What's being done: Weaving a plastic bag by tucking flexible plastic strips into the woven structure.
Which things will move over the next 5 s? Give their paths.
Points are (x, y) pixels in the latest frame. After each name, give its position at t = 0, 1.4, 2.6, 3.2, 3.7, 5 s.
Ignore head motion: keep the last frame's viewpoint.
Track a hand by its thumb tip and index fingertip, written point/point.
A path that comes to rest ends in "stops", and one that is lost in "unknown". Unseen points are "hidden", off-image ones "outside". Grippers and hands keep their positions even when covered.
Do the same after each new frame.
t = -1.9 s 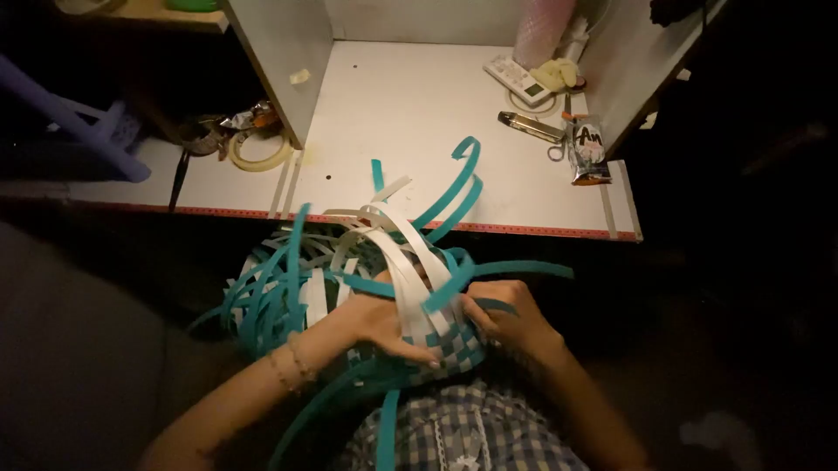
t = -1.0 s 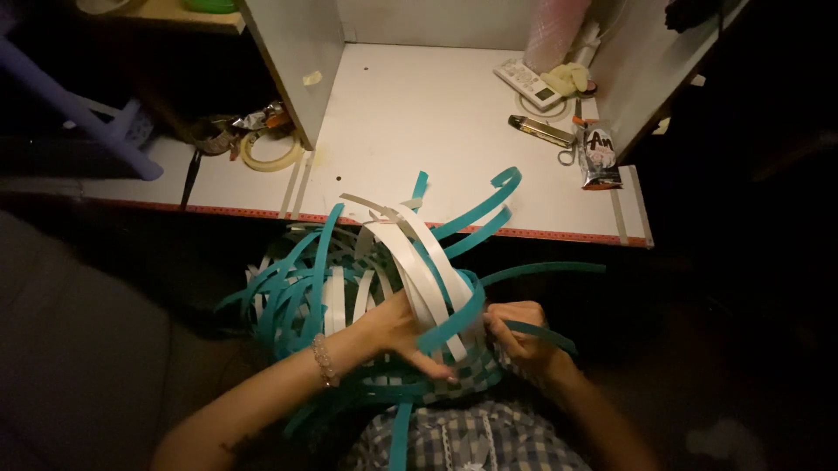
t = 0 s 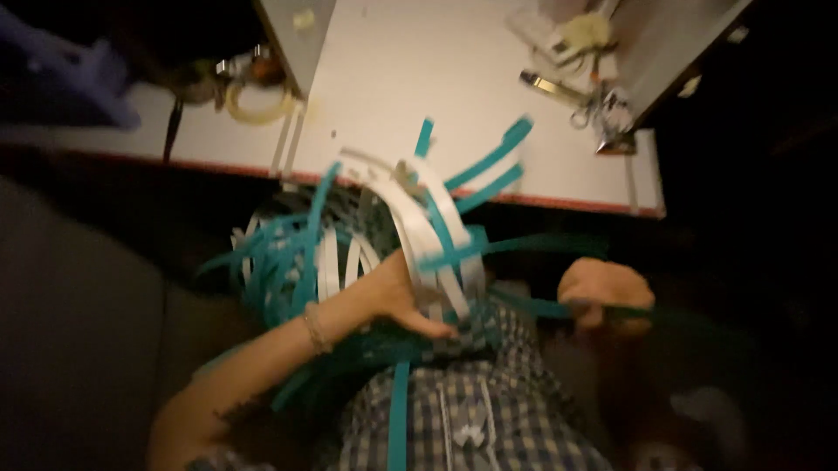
teal and white woven plastic bag: (369, 275) (357, 279) (358, 272) (357, 272) (350, 274) (341, 281)
left hand: (447, 335)/(471, 289) (414, 331)/(421, 328) (403, 330)/(404, 336) (390, 333)/(396, 334) (403, 313)/(404, 295) (401, 314)/(393, 307)
right hand: (508, 279)/(518, 290) (478, 292)/(474, 285) (413, 290)/(420, 269) (439, 260)/(444, 271) (429, 286)/(417, 279) (410, 306)/(415, 283)

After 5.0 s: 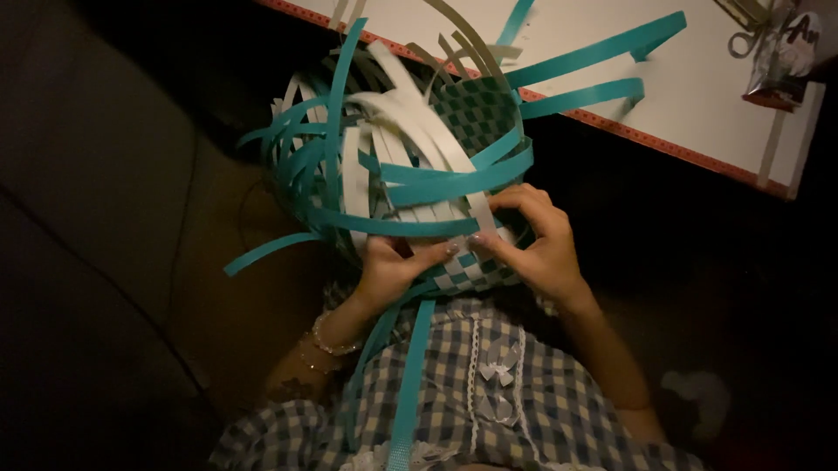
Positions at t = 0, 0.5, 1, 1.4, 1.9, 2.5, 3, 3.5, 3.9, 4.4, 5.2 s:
left hand: (458, 241)/(449, 230) (418, 253)/(427, 244) (399, 236)/(439, 227) (452, 245)/(448, 226) (466, 224)/(455, 229) (456, 244)/(424, 263) (433, 255)/(426, 244) (435, 271)/(422, 263) (434, 240)/(409, 216) (420, 264)/(412, 249) (427, 253)/(387, 235)
right hand: (472, 235)/(485, 210) (472, 223)/(498, 207) (471, 229)/(494, 215) (475, 220)/(501, 211) (473, 236)/(479, 223) (464, 235)/(482, 230) (459, 236)/(488, 226) (471, 224)/(492, 218) (468, 225)/(495, 218) (475, 220)/(497, 219) (470, 239)/(489, 238)

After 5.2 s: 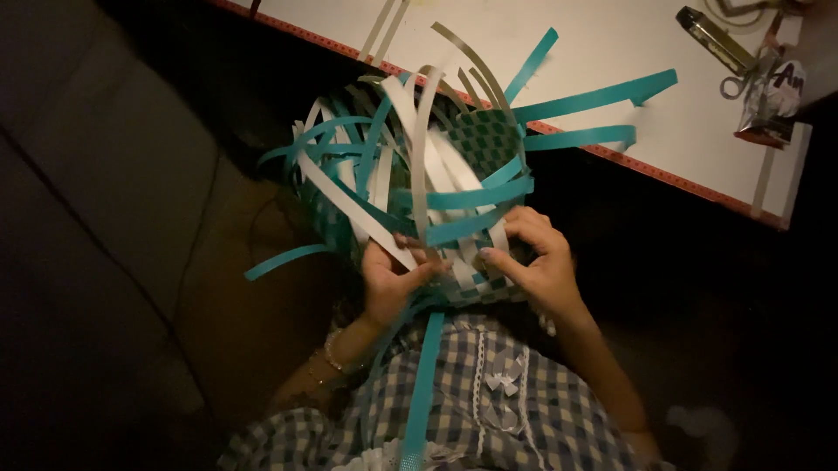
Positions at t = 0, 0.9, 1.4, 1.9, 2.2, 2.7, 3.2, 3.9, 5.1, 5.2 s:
left hand: (435, 263)/(397, 245) (430, 261)/(404, 271) (407, 277)/(424, 260) (426, 281)/(412, 248) (420, 272)/(413, 253) (431, 278)/(418, 259) (406, 255)/(420, 235) (404, 259)/(414, 259) (411, 264)/(418, 255) (415, 270)/(419, 254)
right hand: (476, 250)/(494, 250) (488, 301)/(488, 298) (437, 265)/(414, 255) (437, 261)/(418, 239) (456, 269)/(440, 237) (474, 262)/(471, 253) (460, 268)/(435, 226) (462, 269)/(434, 235) (442, 257)/(429, 253) (445, 255)/(431, 252)

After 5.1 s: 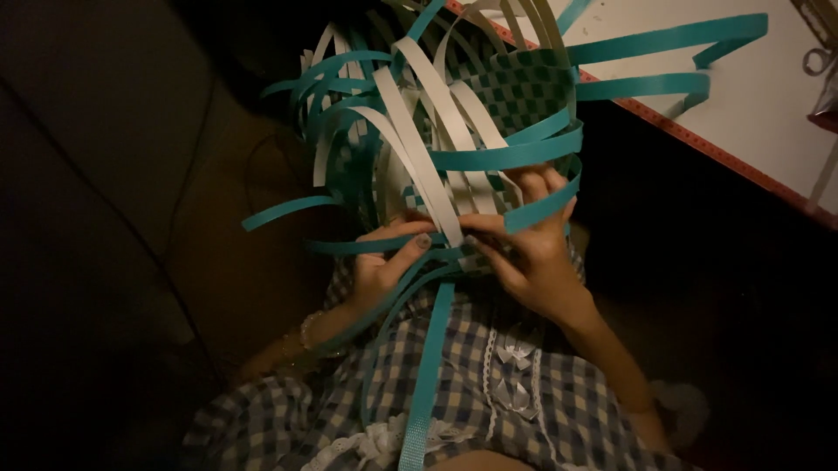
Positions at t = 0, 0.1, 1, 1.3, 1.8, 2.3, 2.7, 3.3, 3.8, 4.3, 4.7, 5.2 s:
teal and white woven plastic bag: (443, 152) (443, 152) (444, 154) (442, 154) (448, 168) (441, 171) (428, 170) (431, 164) (428, 164) (430, 170) (435, 166) (447, 162)
left hand: (433, 232)/(440, 223) (436, 240)/(442, 221) (455, 251)/(447, 257) (440, 236)/(438, 255) (419, 247)/(411, 267) (438, 255)/(433, 267) (430, 301)/(442, 291) (421, 288)/(431, 278) (389, 298)/(413, 280) (407, 272)/(402, 274) (414, 273)/(406, 266) (451, 267)/(455, 252)
right hand: (470, 230)/(458, 224) (474, 228)/(460, 223) (482, 239)/(471, 237) (546, 280)/(541, 250) (561, 231)/(547, 206) (519, 227)/(523, 215) (529, 230)/(533, 231) (536, 200)/(546, 202) (537, 195)/(526, 190) (548, 214)/(542, 200) (583, 213)/(574, 213) (635, 202)/(632, 173)

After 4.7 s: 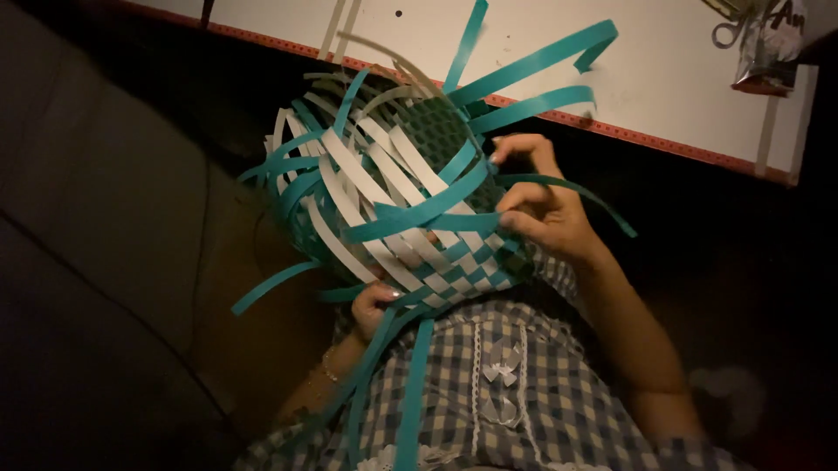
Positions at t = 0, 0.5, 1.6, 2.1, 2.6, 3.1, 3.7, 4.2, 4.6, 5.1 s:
teal and white woven plastic bag: (395, 204) (397, 200) (423, 198) (427, 201) (430, 205) (417, 202) (411, 200) (407, 204) (410, 200) (412, 197)
left hand: (407, 305)/(400, 300) (434, 292)/(435, 277) (535, 171)/(513, 168) (555, 183)/(530, 191) (568, 191)/(534, 198) (555, 187)/(568, 219) (349, 248)/(368, 226) (420, 265)/(412, 247) (470, 258)/(449, 189) (485, 241)/(486, 199)
right hand: (513, 220)/(512, 222) (552, 201)/(541, 177) (550, 240)/(541, 218) (547, 232)/(546, 213) (564, 254)/(571, 230) (628, 291)/(627, 274) (626, 300)/(591, 261) (607, 293)/(587, 278) (574, 278)/(570, 267) (616, 241)/(616, 239)

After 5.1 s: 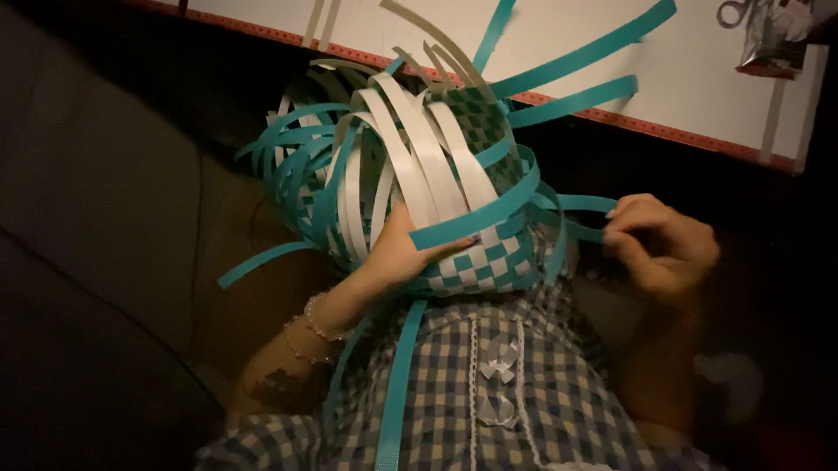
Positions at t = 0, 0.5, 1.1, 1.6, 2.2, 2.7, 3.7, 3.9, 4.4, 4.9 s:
teal and white woven plastic bag: (401, 191) (405, 190) (396, 189) (386, 192) (377, 197) (380, 199) (373, 198) (373, 197) (386, 196) (375, 197)
left hand: (475, 235)/(477, 191) (467, 233)/(473, 200) (484, 237)/(466, 198) (482, 232)/(461, 205) (466, 230)/(444, 220) (451, 242)/(446, 234) (446, 242)/(418, 248) (423, 258)/(408, 255) (402, 245)/(394, 273) (408, 234)/(388, 238)
right hand: (609, 233)/(609, 232) (543, 221)/(538, 211) (506, 226)/(518, 216) (496, 217)/(503, 210) (491, 211)/(497, 213) (509, 206)/(516, 211) (485, 205)/(491, 212) (482, 210)/(487, 215) (470, 210)/(465, 213) (460, 280)/(458, 267)

